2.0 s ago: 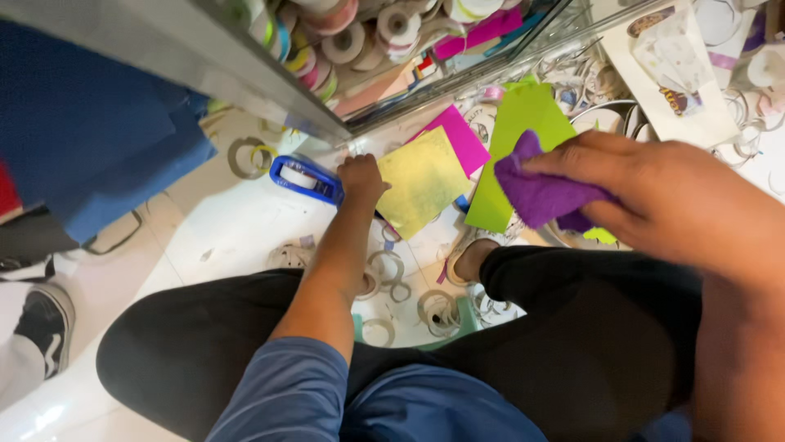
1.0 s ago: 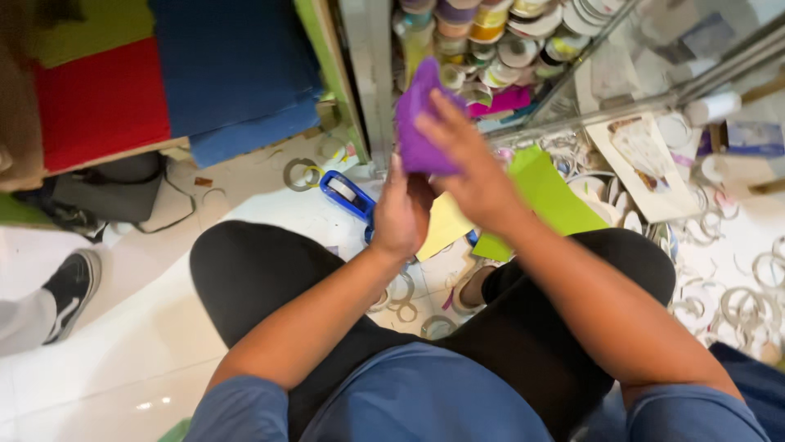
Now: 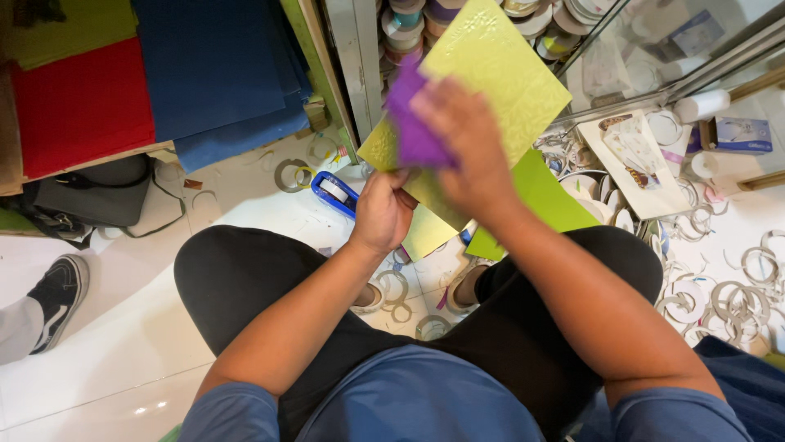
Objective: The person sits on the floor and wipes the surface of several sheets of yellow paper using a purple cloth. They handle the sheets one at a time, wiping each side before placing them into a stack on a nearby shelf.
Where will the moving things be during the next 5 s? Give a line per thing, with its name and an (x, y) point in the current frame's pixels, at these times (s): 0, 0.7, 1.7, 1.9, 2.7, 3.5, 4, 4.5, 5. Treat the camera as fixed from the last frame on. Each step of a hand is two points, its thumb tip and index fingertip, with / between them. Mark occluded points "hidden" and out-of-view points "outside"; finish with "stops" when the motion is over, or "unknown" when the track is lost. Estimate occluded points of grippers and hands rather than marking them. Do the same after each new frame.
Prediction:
purple cloth: (417, 117) (398, 144) (445, 112) (434, 133) (555, 103) (503, 94) (401, 163) (398, 166) (414, 143)
yellow embossed paper sheet: (481, 104) (472, 101) (399, 109) (391, 117) (447, 129) (443, 165) (466, 153) (431, 119) (404, 98)
left hand: (400, 176)/(410, 171) (426, 190)/(421, 162) (359, 142)/(401, 127) (373, 149)/(403, 123) (367, 138)/(342, 91) (424, 199)/(427, 174) (417, 204)/(429, 178) (352, 151)/(375, 141) (344, 145)/(380, 123)
right hand: (442, 166)/(416, 103) (403, 167)/(390, 150) (469, 133)/(432, 110) (450, 169)/(425, 133) (526, 116)/(535, 67) (498, 129)/(500, 76) (411, 207)/(378, 174) (405, 210)/(379, 159) (415, 180)/(404, 123)

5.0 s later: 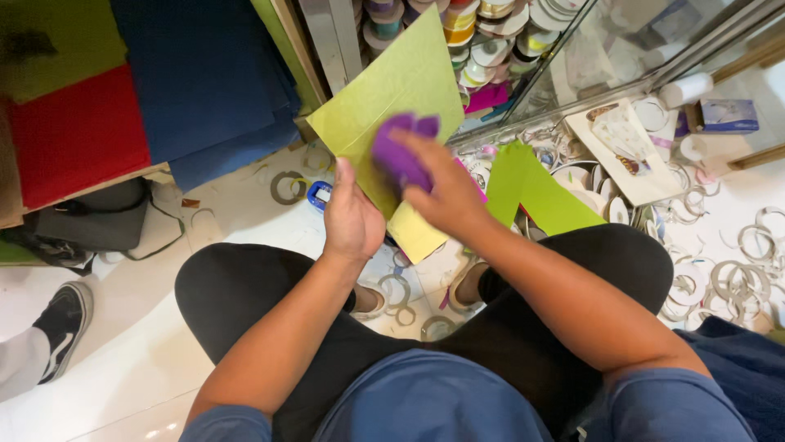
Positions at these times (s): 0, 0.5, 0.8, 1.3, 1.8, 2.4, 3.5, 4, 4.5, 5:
purple cloth: (402, 151) (479, 91) (484, 102) (500, 119) (467, 140) (405, 136) (407, 128) (439, 138) (480, 121) (493, 79)
yellow embossed paper sheet: (390, 108) (403, 138) (405, 147) (439, 176) (406, 215) (410, 207) (394, 188) (350, 125) (377, 120) (426, 161)
left hand: (335, 158)/(368, 134) (366, 176)/(382, 180) (361, 179)/(374, 155) (293, 177)/(375, 164) (381, 180)/(381, 176) (391, 193)/(389, 173) (364, 160)/(404, 148) (279, 154)/(322, 122) (310, 165)/(331, 138) (397, 184)/(397, 162)
right hand: (406, 188)/(391, 133) (476, 97)/(475, 72) (484, 101)/(486, 91) (489, 143)/(498, 113) (482, 169)/(468, 142) (419, 163)/(410, 131) (412, 146)/(403, 103) (445, 123)/(448, 103) (462, 118)/(462, 101) (479, 113)/(497, 42)

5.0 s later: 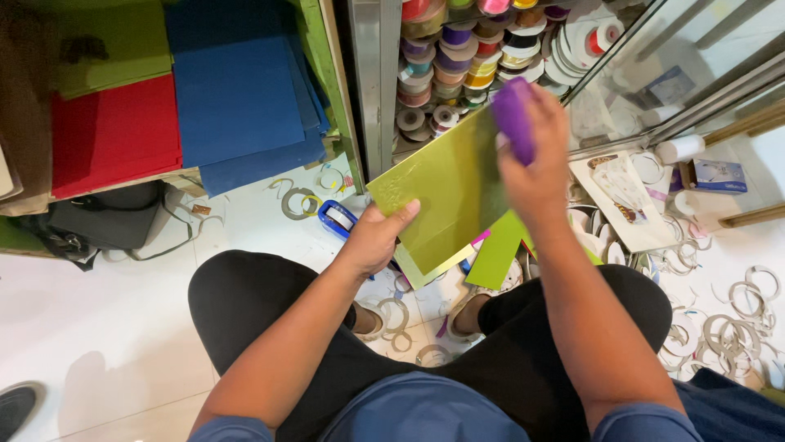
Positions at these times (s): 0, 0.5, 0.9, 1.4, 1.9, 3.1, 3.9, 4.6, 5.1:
purple cloth: (515, 119) (395, 189) (395, 194) (398, 209) (373, 241) (332, 202) (468, 228) (560, 225) (565, 230)
yellow embossed paper sheet: (444, 187) (465, 165) (469, 163) (417, 139) (370, 133) outside (42, 28) hidden hidden
left hand: (415, 205)/(417, 186) (421, 212)/(426, 188) (402, 227)/(411, 197) (362, 193)/(360, 175) (335, 169)/(335, 156) (94, 135)/(115, 107) (129, 64)/(126, 49) (414, 253)/(399, 225) (409, 253)/(396, 228)
right hand: (500, 147)/(521, 88) (414, 222)/(375, 198) (402, 225)/(369, 208) (406, 237)/(370, 223) (394, 264)/(357, 263) (319, 183)/(330, 175) (470, 237)/(464, 219) (581, 229)/(553, 211) (585, 237)/(552, 209)

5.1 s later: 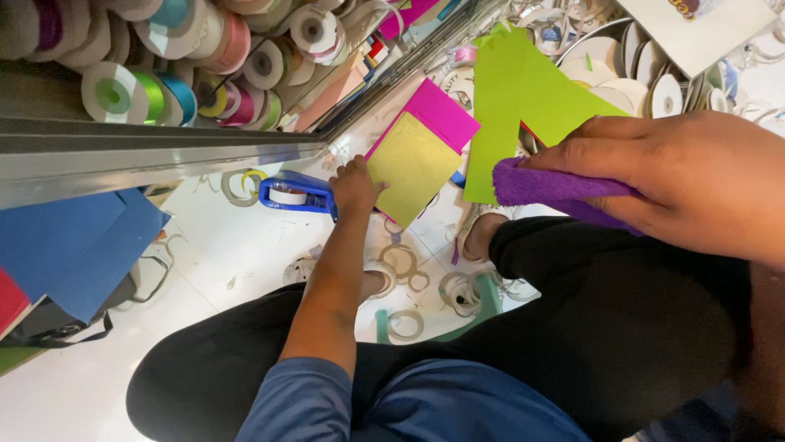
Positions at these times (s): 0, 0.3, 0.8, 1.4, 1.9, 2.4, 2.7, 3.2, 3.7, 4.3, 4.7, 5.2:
purple cloth: (558, 190) (546, 193) (544, 194) (549, 190) (548, 183) (534, 193) (510, 130) (383, 200) (264, 307) (331, 276) (255, 345) (263, 304)
yellow embossed paper sheet: (412, 167) (412, 167) (412, 167) (412, 167) (406, 159) (407, 161) (419, 167) (341, 228) (284, 114) (287, 222) (310, 180) (362, 179)
left hand: (388, 185)/(360, 164) (387, 185)/(363, 165) (388, 185)/(366, 163) (428, 208)/(419, 161) (415, 193)/(414, 200) (419, 194)/(413, 199) (396, 168)/(387, 172) (269, 263)/(274, 262) (230, 254)/(240, 245) outside/(287, 315) (230, 294)/(279, 217) (360, 263)/(358, 237)
right hand: (594, 197)/(530, 154) (581, 194)/(516, 157) (581, 195)/(514, 160) (583, 194)/(525, 158) (577, 185)/(523, 153) (562, 192)/(524, 196) (536, 129)/(490, 76) (392, 232)/(369, 119) (279, 349)/(247, 329) (279, 314)/(289, 134) (230, 369)/(159, 267) (247, 303)/(163, 236)

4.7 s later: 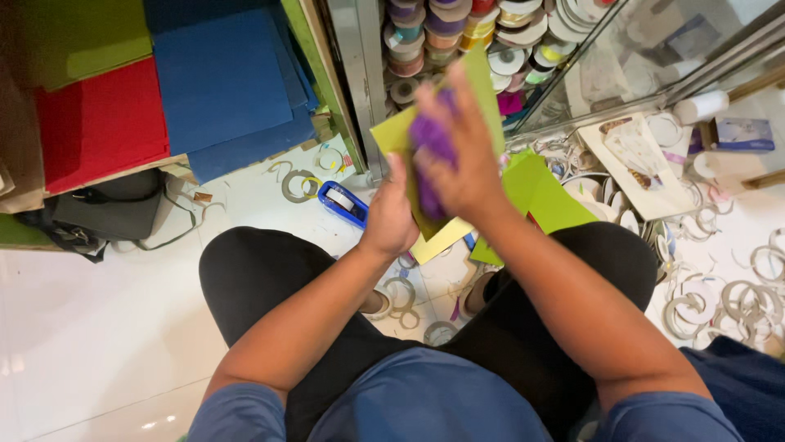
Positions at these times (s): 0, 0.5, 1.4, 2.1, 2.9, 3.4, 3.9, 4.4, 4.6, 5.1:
purple cloth: (432, 150) (444, 132) (388, 167) (379, 173) (468, 99) (537, 88) (470, 131) (444, 116) (402, 132) (459, 107)
yellow embossed paper sheet: (435, 135) (450, 161) (432, 106) (430, 108) (412, 169) (460, 155) (447, 199) (433, 192) (451, 172) (426, 182)
left hand: (390, 152)/(427, 132) (439, 201)/(451, 177) (390, 144)/(404, 112) (338, 130)/(398, 115) (401, 166)/(410, 144) (373, 167)/(409, 133) (421, 170)/(429, 173) (426, 187)/(430, 166) (415, 187)/(436, 181) (411, 186)/(422, 164)
right hand: (418, 152)/(420, 86) (435, 130)/(441, 68) (377, 204)/(375, 164) (368, 214)/(357, 166) (459, 115)/(473, 49) (512, 90)/(530, 44) (454, 151)/(446, 97) (433, 137)/(433, 86) (401, 178)/(382, 130) (456, 112)/(459, 73)

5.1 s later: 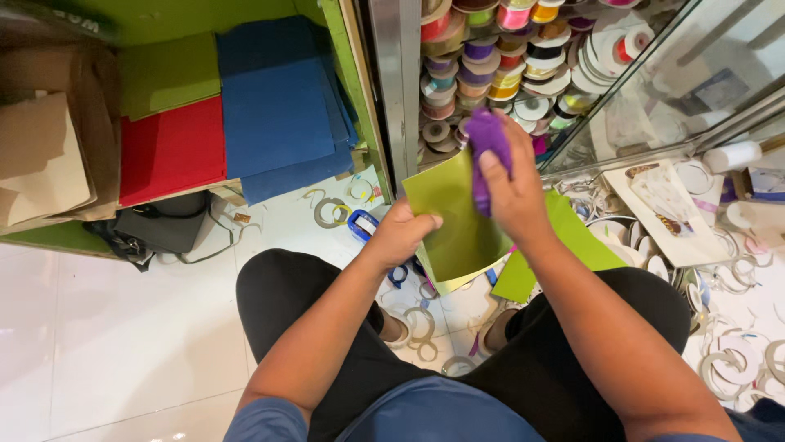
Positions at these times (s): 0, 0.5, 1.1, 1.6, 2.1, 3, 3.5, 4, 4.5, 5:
purple cloth: (487, 153) (510, 174) (547, 155) (419, 195) (455, 157) (419, 190) (448, 151) (437, 170) (401, 208) (533, 126)
yellow embossed paper sheet: (454, 219) (434, 179) (469, 149) (457, 134) (456, 154) (476, 180) (462, 187) (437, 165) (451, 145) (458, 197)
left hand: (439, 221)/(450, 201) (395, 170)/(386, 148) (439, 226)/(474, 181) (384, 179)/(438, 162) (395, 177)/(449, 168) (438, 221)/(445, 197) (436, 211)/(442, 200) (411, 180)/(444, 177) (384, 170)/(431, 164) (392, 190)/(436, 183)
right hand: (485, 158)/(489, 124) (483, 175)/(494, 162) (531, 127)/(539, 134) (407, 238)/(402, 188) (444, 186)/(450, 134) (435, 218)/(399, 201) (463, 182)/(437, 146) (441, 202)/(432, 153) (389, 254)/(389, 197) (542, 120)/(525, 103)

